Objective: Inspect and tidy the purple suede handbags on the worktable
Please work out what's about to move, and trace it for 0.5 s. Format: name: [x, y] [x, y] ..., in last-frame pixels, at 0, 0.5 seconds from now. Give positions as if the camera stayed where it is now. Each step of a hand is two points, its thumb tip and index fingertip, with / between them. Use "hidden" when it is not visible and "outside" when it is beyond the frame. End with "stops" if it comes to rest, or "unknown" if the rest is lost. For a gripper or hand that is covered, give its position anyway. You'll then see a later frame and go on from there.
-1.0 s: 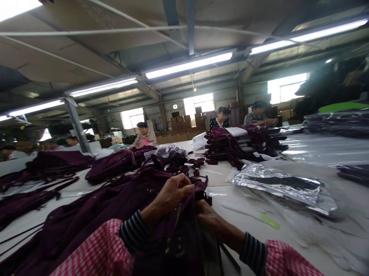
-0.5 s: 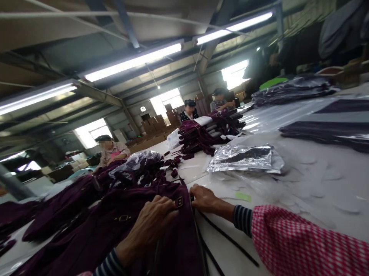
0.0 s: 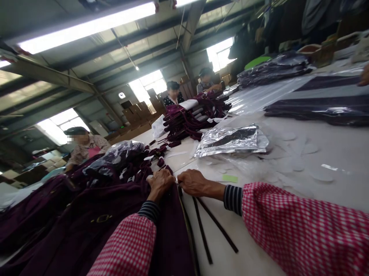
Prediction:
purple suede handbag: [110, 230] [100, 255]
right hand: [182, 184]/[178, 185] [197, 228]/[200, 239]

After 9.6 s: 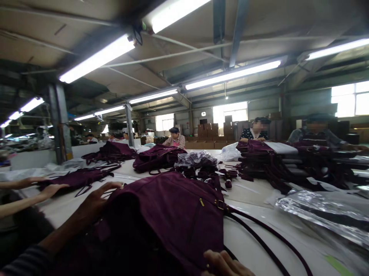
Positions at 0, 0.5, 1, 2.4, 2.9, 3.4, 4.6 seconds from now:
purple suede handbag: [159, 226] [219, 143] [178, 213] [196, 212] [180, 208] [186, 194] [170, 195]
left hand: [121, 197]/[123, 190] [157, 82]/[148, 85] [153, 159]/[150, 158] [225, 258]/[214, 268] unknown

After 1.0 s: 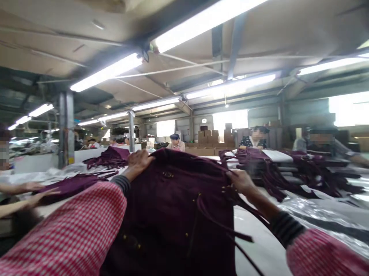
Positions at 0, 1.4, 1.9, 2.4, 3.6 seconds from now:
purple suede handbag: [176, 215] [192, 211] [178, 211] [184, 197] [169, 199]
left hand: [155, 163]/[151, 162] [217, 253]/[208, 264] unknown
right hand: [228, 175]/[228, 178] [237, 190]/[227, 184] [221, 226]/[223, 223] [220, 231]/[219, 224] [221, 189]/[217, 185]

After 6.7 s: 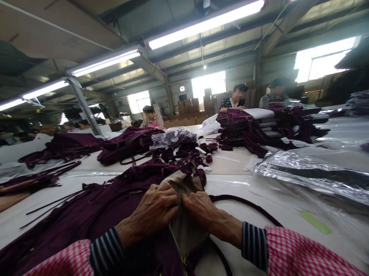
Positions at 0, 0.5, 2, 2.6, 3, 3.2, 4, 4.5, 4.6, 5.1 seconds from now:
purple suede handbag: [110, 219] [105, 221] hidden [142, 198] [121, 213] [121, 213] [117, 215] [111, 228] [109, 225] [105, 232]
small light green tag: [315, 222] [315, 222] hidden [313, 216] [233, 209] [187, 210] [184, 210] [182, 211] [181, 211] [179, 208]
right hand: [187, 205]/[184, 206] [188, 201]/[188, 202] [325, 220]/[318, 227] [324, 216]/[334, 230] [236, 208]/[241, 215] [192, 211]/[194, 213] [181, 203]/[182, 205] [190, 223]/[181, 216] [187, 227]/[184, 220] [190, 217]/[184, 214]

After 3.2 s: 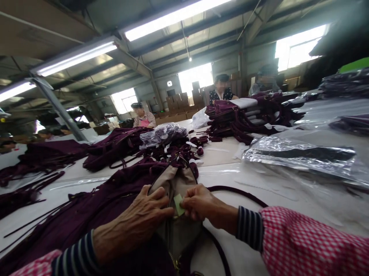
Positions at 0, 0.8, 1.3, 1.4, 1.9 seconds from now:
purple suede handbag: [110, 219] [106, 221] [100, 236] [96, 233] [94, 241]
left hand: [156, 213]/[168, 219] [159, 213]/[169, 217] [162, 207]/[170, 207] [163, 209]/[168, 209] [166, 207]/[166, 207]
right hand: [184, 205]/[187, 207] [174, 199]/[175, 200] [184, 217]/[175, 212] [181, 221]/[178, 215] [184, 211]/[178, 209]

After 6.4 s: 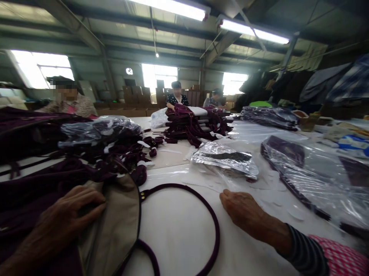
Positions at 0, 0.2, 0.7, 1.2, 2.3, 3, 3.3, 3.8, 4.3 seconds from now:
purple suede handbag: [49, 215] outside outside outside outside outside outside outside outside
coiled purple shoulder strap: [139, 175] [139, 175] [139, 175] [139, 175] [150, 180] [163, 180] [181, 230] stops
left hand: [105, 205]/[103, 205] [104, 204]/[103, 208] [102, 205]/[100, 209] [101, 207]/[99, 210] [98, 204]/[97, 209] stops
right hand: [231, 205]/[226, 210] [227, 204]/[221, 205] [163, 175]/[163, 172] [143, 169]/[140, 170] [154, 172]/[150, 173] [170, 172]/[168, 178] [183, 217]/[187, 226] [183, 190]/[180, 197] [188, 196]/[187, 209]

